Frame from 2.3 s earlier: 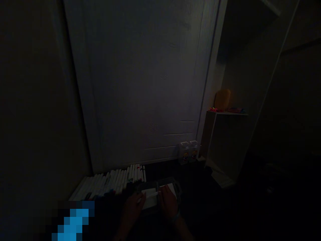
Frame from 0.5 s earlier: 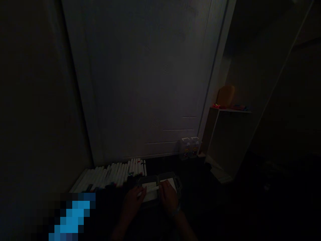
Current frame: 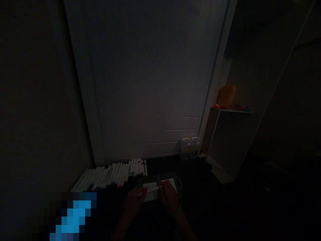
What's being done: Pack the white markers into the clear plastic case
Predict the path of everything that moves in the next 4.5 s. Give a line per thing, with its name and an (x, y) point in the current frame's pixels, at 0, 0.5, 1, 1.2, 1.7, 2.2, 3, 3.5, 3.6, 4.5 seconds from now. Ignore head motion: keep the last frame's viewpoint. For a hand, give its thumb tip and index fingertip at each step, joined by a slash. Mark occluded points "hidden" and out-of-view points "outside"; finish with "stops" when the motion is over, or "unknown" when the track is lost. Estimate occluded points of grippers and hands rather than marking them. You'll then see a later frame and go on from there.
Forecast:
left hand: (147, 190)/(147, 190) (147, 190)/(147, 190) (146, 190)/(148, 191) (146, 190)/(148, 192) (144, 189)/(147, 192) (142, 187)/(143, 185) (141, 187)/(143, 186) (141, 187)/(142, 185) (142, 187)/(143, 185) (146, 190)/(147, 194)
right hand: (162, 188)/(159, 186) (162, 188)/(158, 186) (162, 189)/(158, 187) (162, 189)/(158, 188) (163, 188)/(158, 187) (163, 188)/(158, 186) (164, 187)/(160, 186) (164, 187)/(160, 185) (164, 187)/(160, 185) (169, 184)/(164, 184)

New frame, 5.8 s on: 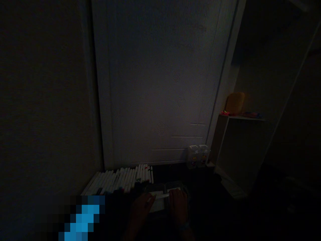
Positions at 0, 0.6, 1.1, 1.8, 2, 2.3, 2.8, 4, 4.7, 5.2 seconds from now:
left hand: (154, 195)/(154, 195) (153, 194)/(154, 194) (153, 192)/(154, 192) (152, 193)/(153, 192) (152, 194)/(153, 193) (152, 193)/(153, 192) (150, 194)/(151, 191) (153, 195)/(154, 194) (152, 195)/(152, 195) (148, 199)/(149, 195)
right hand: (173, 193)/(169, 189) (172, 193)/(169, 191) (172, 192)/(168, 190) (171, 192)/(167, 191) (170, 192)/(167, 192) (170, 192)/(167, 193) (169, 193)/(166, 194) (171, 196)/(168, 197) (173, 193)/(168, 192) (167, 197)/(164, 196)

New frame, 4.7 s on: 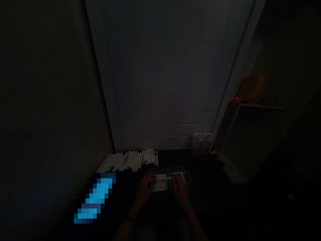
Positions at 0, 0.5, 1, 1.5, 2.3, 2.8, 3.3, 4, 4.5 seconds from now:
right hand: (176, 178)/(171, 176) (170, 181)/(167, 179) (172, 181)/(170, 180) (172, 181)/(170, 181) (172, 181)/(169, 181) (172, 181)/(170, 180) (173, 181)/(170, 178) (173, 180)/(170, 184) (173, 182)/(170, 182)

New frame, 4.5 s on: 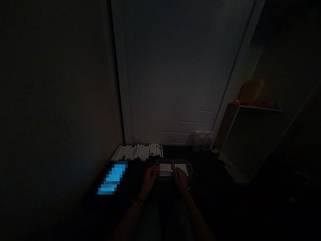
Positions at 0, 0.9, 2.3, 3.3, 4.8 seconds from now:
white marker: (166, 170) (165, 171) (175, 160) (161, 166) (160, 168)
right hand: (176, 170)/(173, 171) (175, 171)/(171, 169) (183, 167)/(181, 166) (163, 172)/(161, 168) (161, 177)/(159, 174)

